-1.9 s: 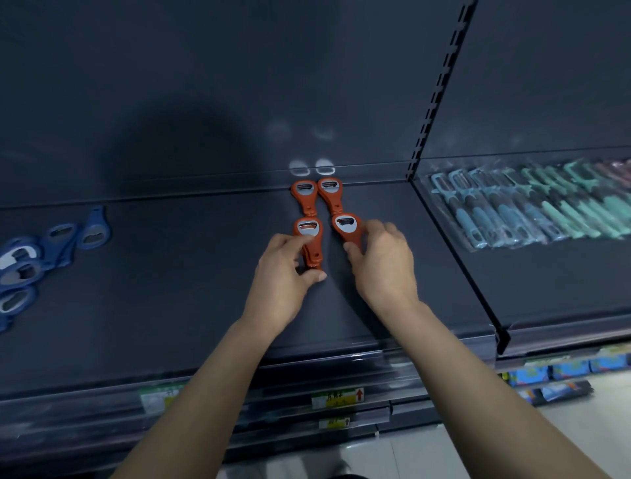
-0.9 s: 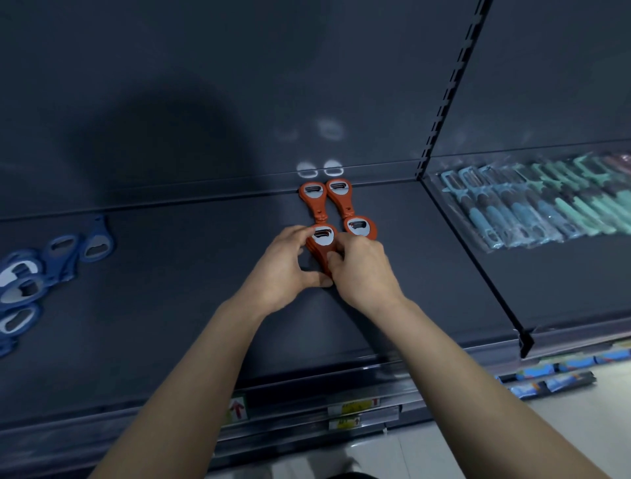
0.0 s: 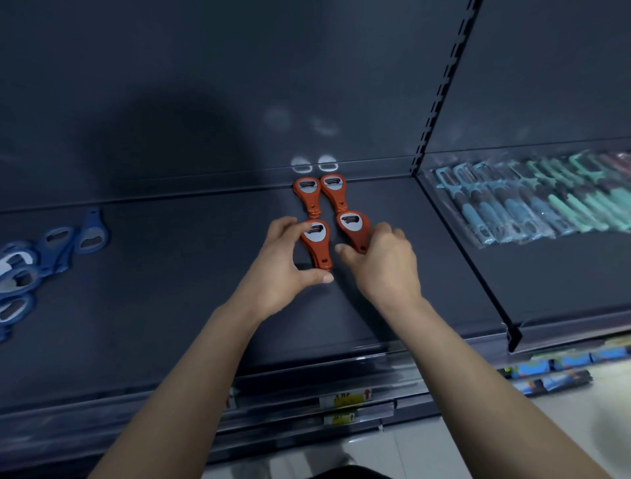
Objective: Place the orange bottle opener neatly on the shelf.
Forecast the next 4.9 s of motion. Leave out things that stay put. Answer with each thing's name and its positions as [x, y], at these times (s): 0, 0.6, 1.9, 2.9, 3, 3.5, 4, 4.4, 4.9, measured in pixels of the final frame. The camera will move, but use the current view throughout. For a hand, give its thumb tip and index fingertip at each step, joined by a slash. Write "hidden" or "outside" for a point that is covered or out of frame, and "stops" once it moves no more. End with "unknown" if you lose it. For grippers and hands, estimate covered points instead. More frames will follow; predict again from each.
left hand: [334, 276]/[315, 220] [332, 253]/[326, 218] [333, 267]/[315, 221] [329, 269]/[328, 246] [331, 270]/[328, 246] [329, 264]/[326, 242] [333, 268]/[323, 233] [300, 253]/[310, 218] [296, 251]/[306, 220]
right hand: [342, 242]/[371, 238] [375, 246]/[382, 247] [350, 245]/[377, 228] [352, 248]/[365, 246] [346, 249]/[363, 247] [364, 258]/[361, 246] [380, 258]/[366, 243] [382, 247]/[367, 228] [382, 245]/[368, 226]

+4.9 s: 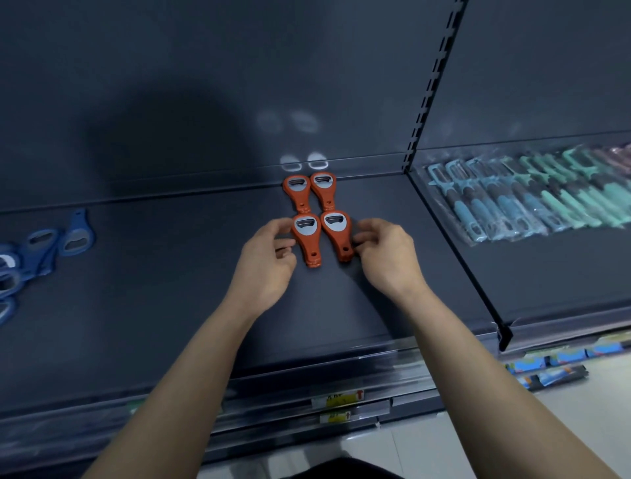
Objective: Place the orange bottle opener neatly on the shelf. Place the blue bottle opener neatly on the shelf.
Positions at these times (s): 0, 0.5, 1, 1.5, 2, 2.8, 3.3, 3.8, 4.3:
stack of blue bottle openers: hidden hidden hidden hidden [38, 255] [70, 245] [59, 267] [147, 229] [139, 239]
stack of blue bottle openers: hidden hidden outside outside outside outside [11, 269] [28, 261] [72, 271]
left hand: [285, 251]/[295, 219] [229, 240]/[232, 218] outside outside outside outside [10, 265]/[20, 249] [25, 252]/[20, 240] [57, 276]/[69, 254]
right hand: [372, 244]/[358, 224] [286, 227]/[290, 214] [48, 275]/[77, 244] outside/[24, 221] [37, 260]/[41, 251] [68, 255]/[96, 244] [52, 284]/[68, 266] [153, 241]/[164, 227] [137, 255]/[167, 236]

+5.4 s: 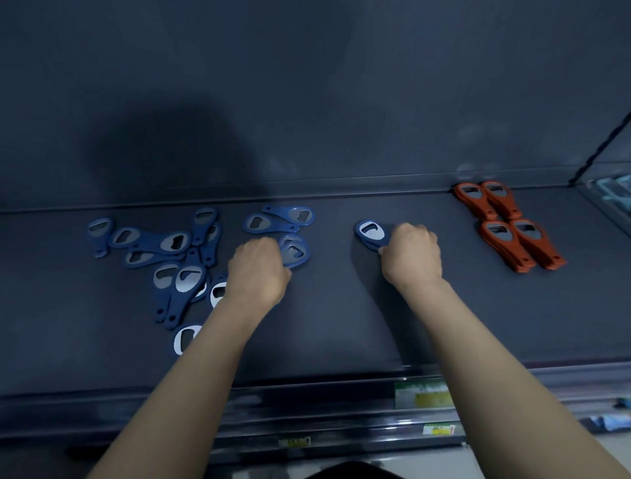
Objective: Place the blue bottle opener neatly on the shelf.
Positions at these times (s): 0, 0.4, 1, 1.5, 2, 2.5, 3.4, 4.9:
stack of blue bottle openers: [378, 238] [405, 248] [414, 251] stops
stack of blue bottle openers: [291, 254] [337, 250] [346, 244] [349, 244] [342, 244] [334, 244] stops
blue bottle opener: [268, 224] [268, 224] [268, 224] [268, 224] [268, 224] [244, 238] [242, 247] [271, 240]
blue bottle opener: hidden [221, 307] [221, 307] [221, 307] [221, 307] [221, 307] [219, 292] [202, 265]
left hand: [276, 268]/[269, 270] [320, 259]/[321, 255] [333, 254]/[324, 246] [338, 254]/[329, 247] [230, 248]/[221, 238] [175, 266]/[173, 255] [233, 288]/[202, 293] [190, 276]/[180, 279]
right hand: [391, 249]/[401, 238] [420, 259]/[431, 250] [433, 263]/[441, 256] [438, 266]/[445, 259] [291, 229]/[302, 213] [236, 242]/[248, 224] [227, 270]/[255, 248] [291, 254]/[293, 253]

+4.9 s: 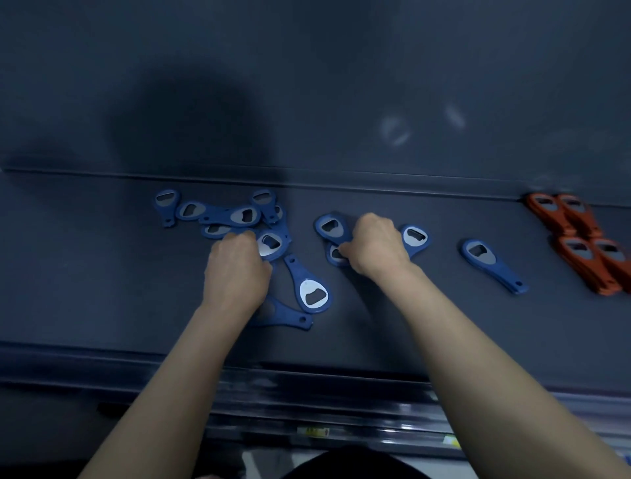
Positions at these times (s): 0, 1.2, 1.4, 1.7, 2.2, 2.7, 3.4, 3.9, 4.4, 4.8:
stack of blue bottle openers: [490, 263] [490, 263] [490, 263] [490, 263] [490, 263] [496, 261] [503, 241] [505, 214] stops
stack of blue bottle openers: [413, 241] [413, 241] [413, 241] [413, 241] [414, 242] [415, 244] [439, 231] [464, 210] [470, 207] [473, 207]
blue bottle opener: [336, 230] [317, 231] [325, 224] [410, 204] [492, 251] hidden hidden hidden hidden hidden
blue bottle opener: [269, 247] [280, 240] [287, 234] [362, 226] [417, 238] hidden hidden hidden hidden hidden
left hand: [257, 257]/[249, 259] [264, 248]/[257, 237] [275, 240]/[264, 234] [354, 234]/[343, 242] [411, 243]/[395, 244] [414, 255]/[392, 257] [423, 243]/[422, 248] [458, 223]/[451, 227] [477, 226]/[461, 221] [472, 227]/[468, 220]
right hand: [356, 247]/[364, 246] [329, 245]/[346, 239] [332, 241]/[355, 238] [410, 224]/[439, 233] [503, 269]/[524, 268] [498, 276]/[517, 277] [505, 259]/[513, 264] [508, 229]/[514, 229] [500, 226]/[515, 226] [522, 237]/[517, 229]

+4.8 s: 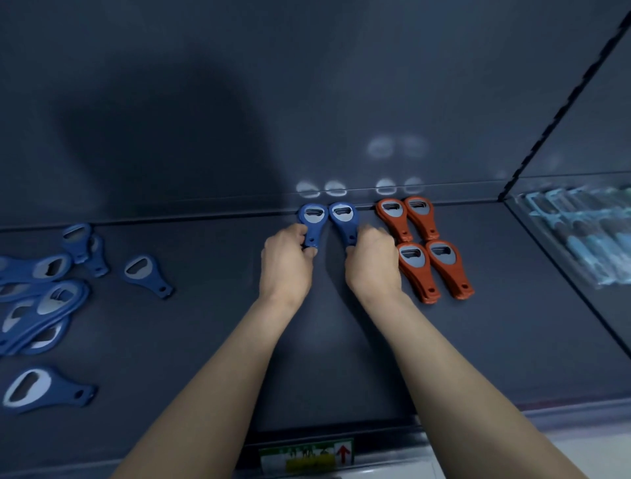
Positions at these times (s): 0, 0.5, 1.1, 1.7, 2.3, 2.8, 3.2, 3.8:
stack of blue bottle openers: [147, 275] [147, 275] [147, 275] [142, 272] [137, 272] [138, 265] [167, 264] [206, 262]
stack of blue bottle openers: hidden hidden hidden hidden outside outside outside [4, 325]
left hand: [310, 246]/[307, 238] [322, 247]/[312, 234] [297, 243]/[295, 221] [51, 315]/[29, 302] [96, 286]/[87, 287] [65, 309]/[38, 304] [76, 316]/[72, 297] [3, 339]/outside
right hand: [362, 249]/[360, 240] [360, 248]/[360, 240] [348, 233]/[348, 223] [148, 282]/[159, 260] [135, 288]/[158, 282] [126, 280]/[166, 255] [180, 271]/[196, 266] [118, 301]/[126, 275]

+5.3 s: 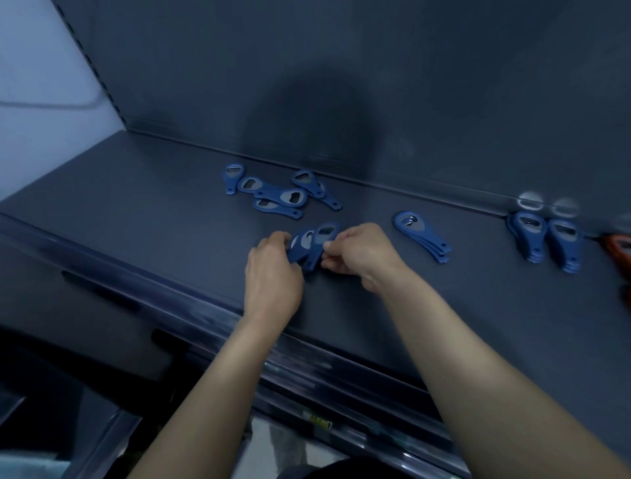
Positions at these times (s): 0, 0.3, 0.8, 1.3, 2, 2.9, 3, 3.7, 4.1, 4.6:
stack of blue bottle openers: [421, 234] [421, 234] [421, 234] [421, 234] [423, 231] [445, 264] [447, 265] [446, 265] [446, 268] [493, 281]
stack of blue bottle openers: [304, 248] [311, 244] [300, 243] [296, 238] [362, 225] [364, 224] [364, 224] [363, 228] [366, 226] [410, 266]
left hand: [289, 262]/[288, 235] [318, 252]/[294, 236] [294, 256]/[276, 256] [278, 250]/[275, 250] [362, 237]/[349, 236] [425, 279]/[439, 243] [429, 279]/[443, 243] [367, 253]/[343, 230] [361, 238]/[349, 230] [399, 278]/[391, 260]
right hand: [325, 245]/[328, 247] [342, 240]/[333, 246] [324, 240]/[329, 234] [355, 217]/[344, 204] [440, 245]/[448, 246] [484, 271]/[471, 251] [488, 274]/[472, 251] [464, 272]/[464, 258] [463, 276]/[460, 264] [512, 301]/[513, 303]

